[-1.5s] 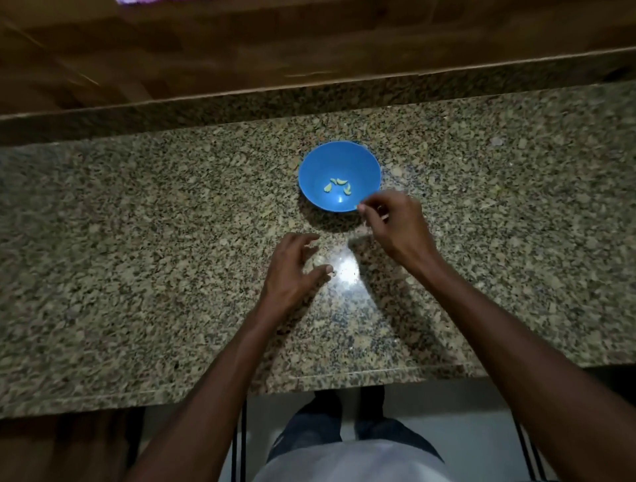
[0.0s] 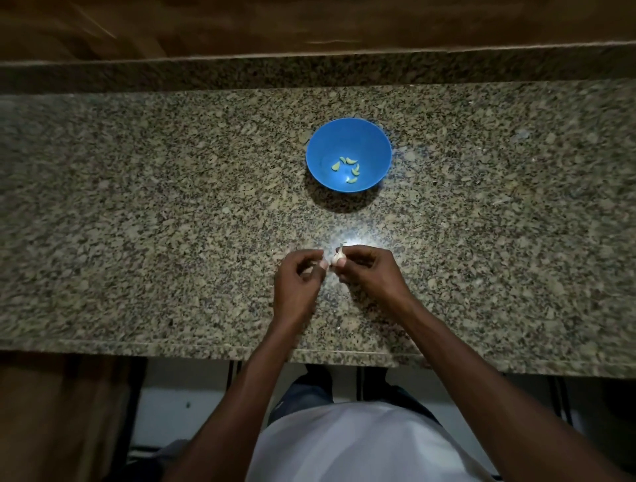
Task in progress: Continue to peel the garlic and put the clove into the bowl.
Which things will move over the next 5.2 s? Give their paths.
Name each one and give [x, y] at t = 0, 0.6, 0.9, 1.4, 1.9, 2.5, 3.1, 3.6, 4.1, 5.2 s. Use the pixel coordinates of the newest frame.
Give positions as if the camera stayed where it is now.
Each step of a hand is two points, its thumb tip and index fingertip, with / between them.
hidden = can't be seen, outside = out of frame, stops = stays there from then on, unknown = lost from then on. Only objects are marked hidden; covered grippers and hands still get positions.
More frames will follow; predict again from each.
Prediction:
partial garlic bulb with stem: [339, 257] [339, 260] [340, 250] [326, 247] stops
garlic clove: hidden hidden [331, 258] [324, 269] [358, 268] hidden hidden hidden hidden [345, 265]
left hand: [321, 261]/[321, 254] [342, 266]/[338, 262] [322, 255]/[321, 254] [320, 272]/[318, 270] [358, 277]/[351, 272] [327, 269]/[323, 261] [327, 271]/[322, 263] [328, 272]/[322, 264] [325, 267]/[325, 264] [343, 267]/[345, 267]
right hand: [337, 260]/[340, 253] [342, 263]/[339, 253] [340, 254]/[341, 248] [332, 262]/[328, 265] [359, 265]/[359, 256] [373, 268]/[364, 273] [366, 265]/[364, 274] [352, 243]/[352, 254] [356, 266]/[361, 267] [351, 267]/[350, 258]

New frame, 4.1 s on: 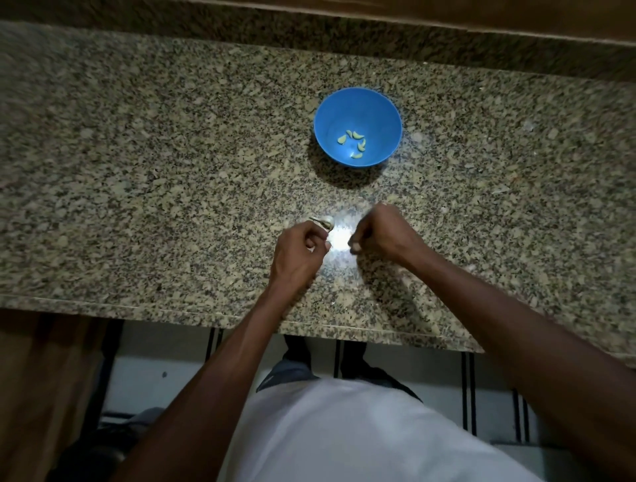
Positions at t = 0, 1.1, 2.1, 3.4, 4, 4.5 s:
garlic clove: hidden [346, 240] [344, 241] [338, 243] [341, 258] [344, 253]
left hand: [325, 242]/[325, 239] [345, 243]/[345, 243] [341, 240]/[339, 240] [334, 240]/[334, 245] [327, 251]/[324, 251] [345, 255]/[340, 247]
right hand: [356, 244]/[361, 245] [353, 244]/[352, 234] [347, 248]/[345, 240] [345, 244]/[343, 241] [345, 260]/[344, 253] [347, 252]/[347, 249]

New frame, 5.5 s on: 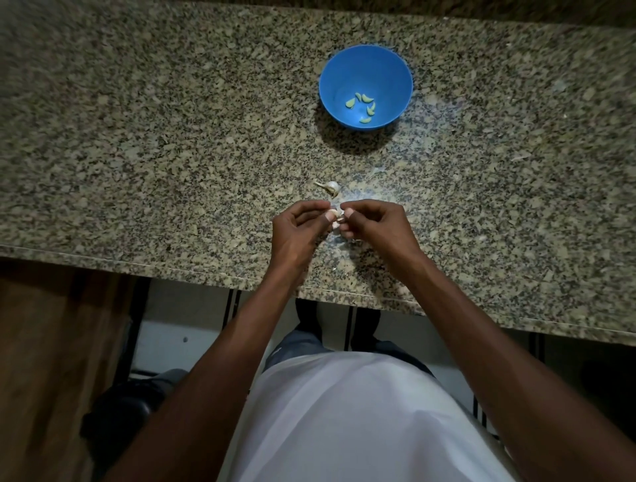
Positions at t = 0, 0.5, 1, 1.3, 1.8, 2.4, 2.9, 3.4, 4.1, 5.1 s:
garlic clove: [340, 214] [339, 218] [337, 222] [340, 217] [332, 214] [339, 209] [336, 202] [331, 205] [336, 200] [339, 210]
left hand: [333, 217]/[327, 207] [344, 219]/[335, 214] [332, 223]/[335, 224] [336, 218]/[334, 213] [330, 217]/[331, 210] [336, 213]/[334, 207] [333, 202]/[331, 197] [327, 208]/[329, 203] [329, 195]/[332, 197] [328, 205]/[327, 198]
right hand: [349, 213]/[344, 210] [344, 216]/[341, 214] [350, 221]/[342, 218] [346, 216]/[343, 212] [356, 213]/[347, 207] [342, 211]/[339, 209] [336, 205]/[336, 203] [335, 207]/[336, 205] [337, 208]/[338, 198] [344, 213]/[342, 212]

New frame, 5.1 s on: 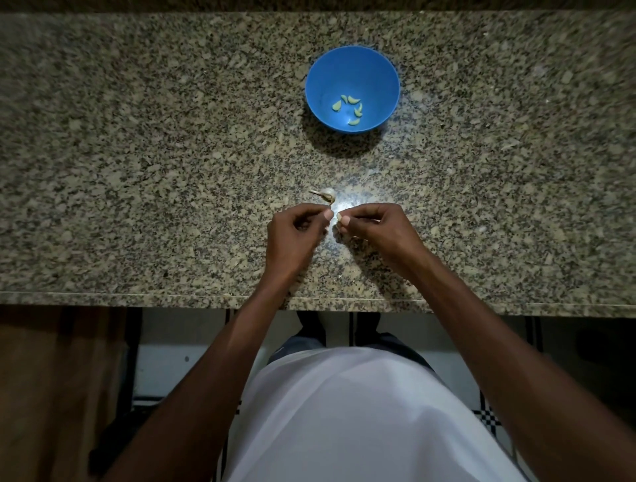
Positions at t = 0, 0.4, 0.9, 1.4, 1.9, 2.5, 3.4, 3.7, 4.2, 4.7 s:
garlic clove: [340, 218] [343, 216] [342, 217] [340, 220] [341, 219] [341, 217] [332, 217] [337, 210] [343, 217] [353, 217]
left hand: [329, 213]/[326, 207] [339, 212]/[338, 211] [339, 216]/[335, 215] [335, 215]/[335, 218] [337, 217]/[331, 208] [343, 220]/[334, 214] [329, 216]/[328, 220] [324, 218]/[326, 222] [332, 235]/[323, 228] [356, 216]/[347, 212]
right hand: [345, 220]/[343, 218] [348, 216]/[345, 222] [348, 219]/[343, 220] [343, 222]/[346, 222] [347, 219]/[344, 214] [342, 220]/[343, 216] [338, 215]/[328, 207] [341, 213]/[338, 211] [346, 221]/[344, 217] [353, 219]/[353, 220]

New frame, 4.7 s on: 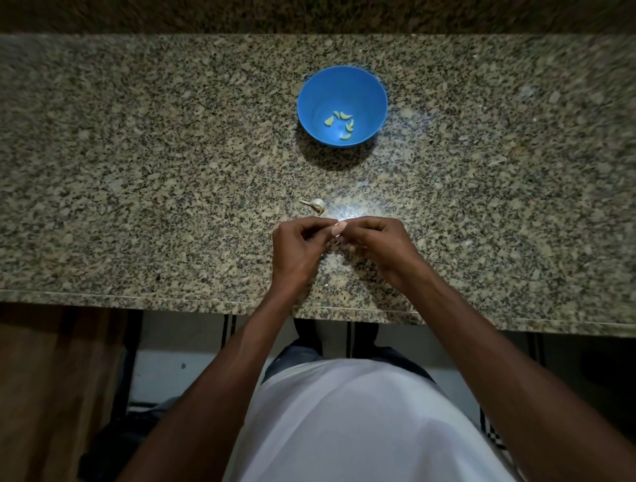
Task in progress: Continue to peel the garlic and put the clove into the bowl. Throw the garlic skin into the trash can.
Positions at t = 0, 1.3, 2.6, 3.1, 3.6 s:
bunch of garlic skins: hidden [339, 248] [319, 266] [304, 260] [288, 253]
left hand: [340, 226]/[333, 222] [278, 253]/[294, 226] [308, 270]/[316, 255] [298, 269]/[305, 266] [282, 257]/[283, 253]
right hand: [337, 229]/[338, 230] [345, 250]/[342, 245] [325, 270]/[321, 265] [326, 271]/[324, 279] [295, 254]/[291, 264]

